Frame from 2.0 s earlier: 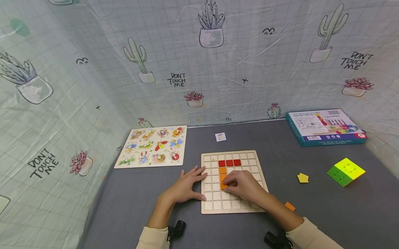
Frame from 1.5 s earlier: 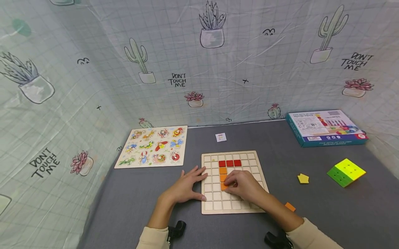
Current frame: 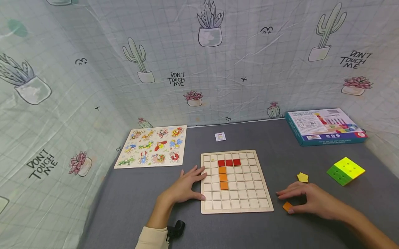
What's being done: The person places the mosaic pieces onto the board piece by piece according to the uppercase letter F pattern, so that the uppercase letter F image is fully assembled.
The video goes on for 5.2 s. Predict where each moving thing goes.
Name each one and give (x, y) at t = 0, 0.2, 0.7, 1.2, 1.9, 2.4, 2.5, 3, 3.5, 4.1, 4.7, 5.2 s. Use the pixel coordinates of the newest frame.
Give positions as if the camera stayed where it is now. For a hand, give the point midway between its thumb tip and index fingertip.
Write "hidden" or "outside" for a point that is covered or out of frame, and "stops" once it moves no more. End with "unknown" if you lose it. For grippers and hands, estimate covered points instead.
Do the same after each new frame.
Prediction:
orange square tile: (287, 206) (288, 207) (287, 206) (282, 191) (256, 182) (235, 190) (232, 192) (226, 194) stops
right hand: (283, 205) (285, 208) (285, 209) (279, 193) (255, 184) (233, 193) (230, 195) (223, 198) (223, 198) (223, 198) (224, 199) (234, 193)

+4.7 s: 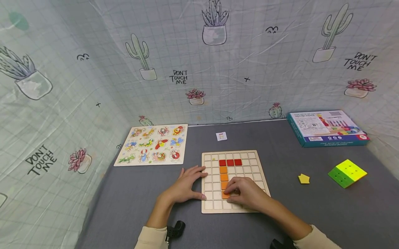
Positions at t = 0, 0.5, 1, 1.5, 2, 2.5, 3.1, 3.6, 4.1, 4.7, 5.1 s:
yellow square tile: (304, 178) (304, 178) (304, 178) (304, 178) (304, 179) (302, 175) (280, 169) (253, 173) (236, 177) (232, 177) (232, 177)
right hand: (224, 199) (235, 193) (269, 182) (295, 180) (299, 182) (296, 177) (277, 172) (252, 177) (235, 178) (232, 179) (231, 180)

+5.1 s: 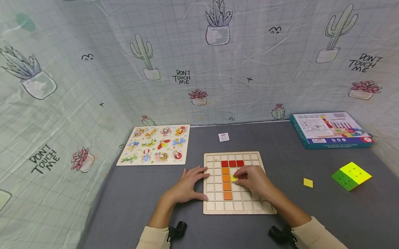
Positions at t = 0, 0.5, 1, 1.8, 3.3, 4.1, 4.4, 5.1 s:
yellow square tile: (308, 183) (308, 183) (308, 183) (308, 183) (307, 180) (275, 171) (262, 173) (244, 178)
right hand: (234, 181) (234, 181) (235, 181) (286, 179) (306, 182) (274, 172) (261, 174) (242, 179)

